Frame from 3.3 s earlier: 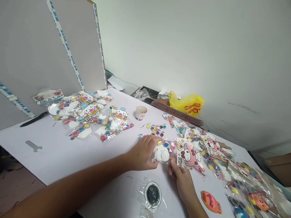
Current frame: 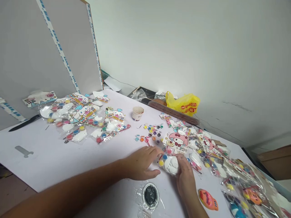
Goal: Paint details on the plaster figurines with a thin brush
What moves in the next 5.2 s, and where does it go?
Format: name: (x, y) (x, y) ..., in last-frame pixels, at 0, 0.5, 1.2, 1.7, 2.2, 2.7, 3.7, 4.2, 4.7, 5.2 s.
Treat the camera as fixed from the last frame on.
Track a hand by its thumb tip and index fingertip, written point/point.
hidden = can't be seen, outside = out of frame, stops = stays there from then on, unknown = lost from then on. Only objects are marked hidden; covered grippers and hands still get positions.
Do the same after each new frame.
clear paint kit bag with pink cartoon header: (172, 155) (164, 166) (160, 180) (160, 179) (159, 176) (157, 182) (160, 192) (158, 187) (158, 192) (157, 179)
white plaster figurine: (171, 165) (168, 177) (165, 186) (166, 185) (165, 182) (162, 186) (168, 198) (164, 194) (163, 197) (160, 188)
left hand: (158, 173)/(165, 156) (158, 161)/(163, 154) (159, 164)/(161, 159) (157, 160)/(159, 160) (160, 163)/(161, 156) (159, 162)/(159, 160) (161, 161)/(158, 167) (164, 168)/(159, 167) (163, 164)/(152, 169) (159, 154)/(153, 161)
right hand: (177, 156)/(175, 157) (169, 160)/(168, 154) (164, 164)/(164, 172) (164, 163)/(163, 171) (164, 162)/(163, 169) (163, 163)/(161, 168) (163, 164)/(165, 176) (164, 166)/(162, 177) (162, 166)/(163, 179) (164, 162)/(162, 172)

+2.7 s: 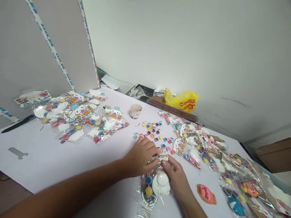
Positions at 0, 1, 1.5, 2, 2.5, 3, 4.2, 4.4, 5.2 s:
clear paint kit bag with pink cartoon header: (156, 179) (159, 189) (157, 185) (157, 189) (155, 176) (159, 174) (165, 188) (163, 185) (159, 184)
white plaster figurine: (161, 183) (167, 195) (163, 191) (162, 195) (159, 185) (164, 182) (170, 202) (168, 194) (163, 191)
left hand: (157, 160)/(158, 157) (160, 159)/(157, 164) (163, 165)/(158, 164) (161, 162)/(150, 166) (157, 151)/(151, 159) (158, 162)/(153, 164) (160, 159)/(159, 168) (158, 152)/(152, 158) (158, 166)/(162, 162)
right hand: (162, 160)/(160, 165) (162, 162)/(164, 173) (162, 163)/(161, 174) (161, 164)/(162, 176) (162, 159)/(161, 169) (165, 161)/(161, 168) (163, 175)/(155, 176) (163, 174)/(155, 173) (157, 164)/(154, 166)

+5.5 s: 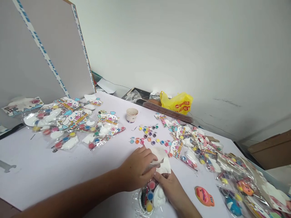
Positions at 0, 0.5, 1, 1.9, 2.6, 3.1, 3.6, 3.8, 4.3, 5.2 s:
clear paint kit bag with pink cartoon header: (155, 189) (154, 191) (149, 160) (155, 156) (158, 155) (158, 154) (158, 155) (158, 154) (158, 154) (156, 156)
white plaster figurine: (159, 197) (159, 198) (154, 168) (158, 156) (161, 154) (162, 153) (162, 153) (162, 153) (161, 153) (159, 153)
left hand: (152, 169)/(156, 165) (154, 169)/(154, 171) (143, 140)/(142, 144) (144, 138)/(142, 143) (142, 139)/(142, 139) (143, 140)/(143, 140) (143, 141)/(144, 140) (143, 142)/(146, 140) (143, 146)/(149, 139) (142, 143)/(142, 142)
right hand: (153, 170)/(151, 171) (151, 171)/(150, 172) (156, 172)/(151, 172) (166, 161)/(166, 169) (168, 160)/(166, 164) (168, 159)/(170, 166) (168, 159)/(170, 168) (169, 159)/(170, 167) (167, 159)/(169, 169) (166, 159)/(167, 171)

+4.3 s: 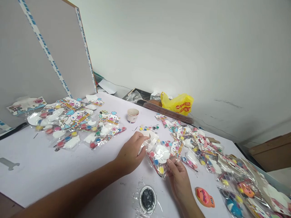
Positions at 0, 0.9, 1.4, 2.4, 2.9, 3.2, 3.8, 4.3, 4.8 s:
clear paint kit bag with pink cartoon header: (158, 154) (157, 156) (160, 156) (161, 157) (160, 160) (159, 160) (159, 155) (159, 158) (160, 159)
white plaster figurine: (162, 153) (160, 153) (163, 153) (162, 153) (161, 155) (158, 156) (157, 149) (154, 151) (157, 154)
left hand: (144, 146)/(150, 139) (143, 143)/(143, 142) (143, 146)/(144, 143) (146, 155)/(155, 153) (147, 160)/(159, 155) (149, 158)/(157, 156) (148, 153)/(155, 150) (145, 149)/(152, 150) (147, 157)/(157, 155)
right hand: (168, 160)/(170, 170) (167, 159)/(167, 171) (171, 158)/(173, 171) (170, 157)/(172, 164) (167, 158)/(169, 164) (167, 157)/(165, 167) (169, 157)/(164, 163) (162, 162)/(162, 168) (163, 162)/(162, 166)

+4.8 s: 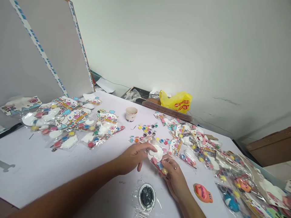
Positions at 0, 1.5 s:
clear paint kit bag with pink cartoon header: (159, 157) (213, 150)
white plaster figurine: (156, 152) (139, 139)
left hand: (145, 155)/(155, 154) (138, 139)/(141, 140)
right hand: (161, 160)/(161, 164) (222, 162)/(217, 161)

